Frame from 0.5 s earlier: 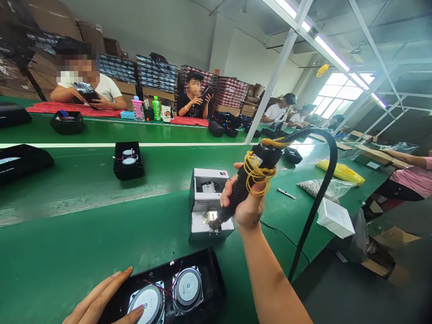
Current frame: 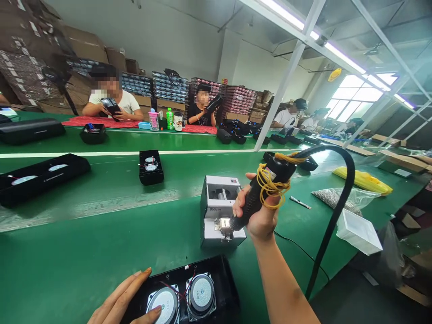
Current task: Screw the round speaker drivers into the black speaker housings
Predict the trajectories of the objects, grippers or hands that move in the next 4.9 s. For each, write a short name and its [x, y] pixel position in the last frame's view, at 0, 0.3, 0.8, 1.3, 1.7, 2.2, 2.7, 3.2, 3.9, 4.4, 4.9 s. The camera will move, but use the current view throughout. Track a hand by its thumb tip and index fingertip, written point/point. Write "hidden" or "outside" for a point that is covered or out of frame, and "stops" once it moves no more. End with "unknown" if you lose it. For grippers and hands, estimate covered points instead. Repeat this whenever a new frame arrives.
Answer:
black electric screwdriver with yellow cord: [263, 187] [266, 190] [202, 197] [136, 228] [135, 232] [132, 241] [136, 243] [163, 230] [269, 202] [265, 194] [263, 198]
right hand: [275, 192]/[248, 176] [280, 198]/[250, 179] [227, 204]/[182, 178] [138, 242]/[128, 218] [136, 244]/[127, 221] [134, 251]/[125, 230] [134, 263]/[123, 243] [167, 248]/[150, 214] [278, 218]/[251, 194] [281, 204]/[252, 181] [278, 207]/[248, 184]

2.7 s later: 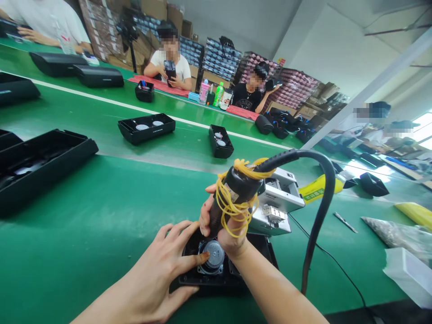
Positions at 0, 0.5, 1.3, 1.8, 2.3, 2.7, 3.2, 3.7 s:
black electric screwdriver with yellow cord: [232, 198] [267, 196] [385, 209] [378, 199] [367, 202] outside [401, 286] [379, 275]
left hand: [187, 281]/[211, 255] [184, 274]/[208, 260] [216, 265]/[238, 253] [209, 260]/[238, 255] [204, 255]/[237, 254] [208, 272]/[241, 256] [222, 280]/[244, 260] [223, 282]/[245, 257]
right hand: [241, 213]/[211, 194] [288, 211]/[241, 178] [410, 229]/[343, 194] [421, 216]/[349, 181] [403, 218]/[339, 183] outside/[430, 203] outside/[371, 249] [422, 307]/[346, 242]

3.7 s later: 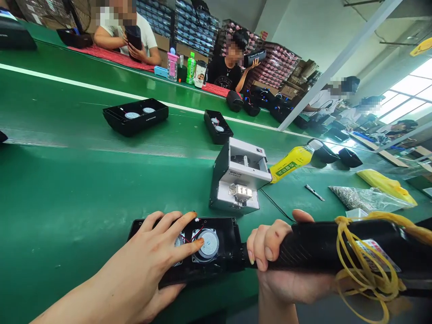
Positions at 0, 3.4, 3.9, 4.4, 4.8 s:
black electric screwdriver with yellow cord: [331, 248] [388, 299] [365, 272] [379, 296] [344, 265]
right hand: [372, 277]/[300, 214] [410, 277]/[319, 201] outside/[374, 254] [388, 322]/[367, 247] [426, 299]/[357, 226]

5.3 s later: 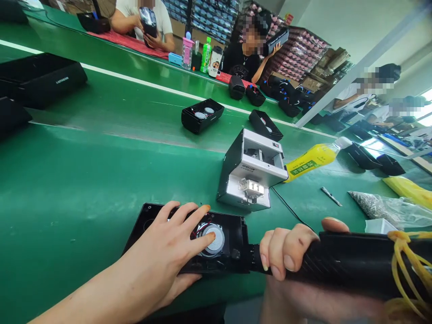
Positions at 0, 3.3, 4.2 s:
black electric screwdriver with yellow cord: [348, 261] [355, 235] [359, 235]
left hand: [201, 275]/[215, 240] [205, 243]/[209, 255] unknown
right hand: [422, 301]/[335, 224] [406, 252]/[370, 217] [405, 253]/[371, 217]

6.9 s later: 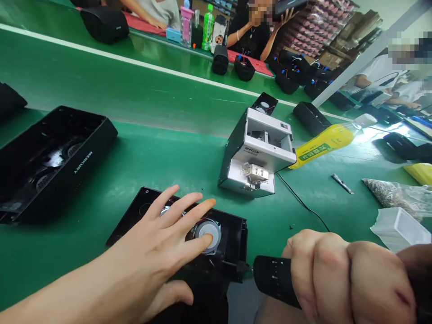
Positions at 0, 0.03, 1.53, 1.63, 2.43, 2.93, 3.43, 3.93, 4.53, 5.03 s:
black electric screwdriver with yellow cord: [351, 288] [346, 287] [311, 298] [307, 298] outside [422, 112] outside hidden [289, 218] [276, 224]
left hand: [199, 297]/[213, 241] [197, 296]/[211, 241] [192, 262]/[206, 239] [192, 263]/[206, 240] [201, 261]/[212, 234] [211, 257]/[220, 219] [176, 245]/[200, 222] [190, 256]/[210, 220] [192, 247]/[210, 219] [190, 245]/[208, 220]
right hand: [369, 320]/outside [361, 315]/outside [287, 278]/[264, 314] [276, 283]/outside unknown

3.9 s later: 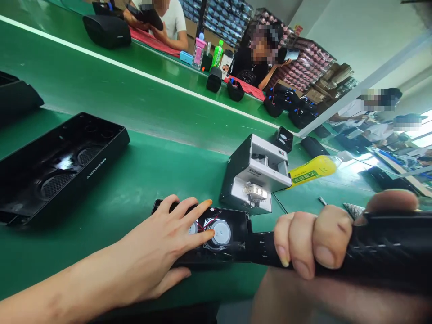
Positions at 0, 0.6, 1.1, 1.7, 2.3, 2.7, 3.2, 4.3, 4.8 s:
black electric screwdriver with yellow cord: [358, 250] [294, 238] [286, 243] [284, 265] [281, 290] [418, 232] [383, 173] [373, 271] [298, 259]
left hand: [191, 271]/[214, 235] [194, 261]/[213, 234] [193, 260]/[211, 234] [192, 262]/[211, 236] [188, 264]/[210, 238] [196, 266]/[215, 237] [194, 262]/[215, 237] [171, 254]/[195, 234] [173, 257]/[192, 237]

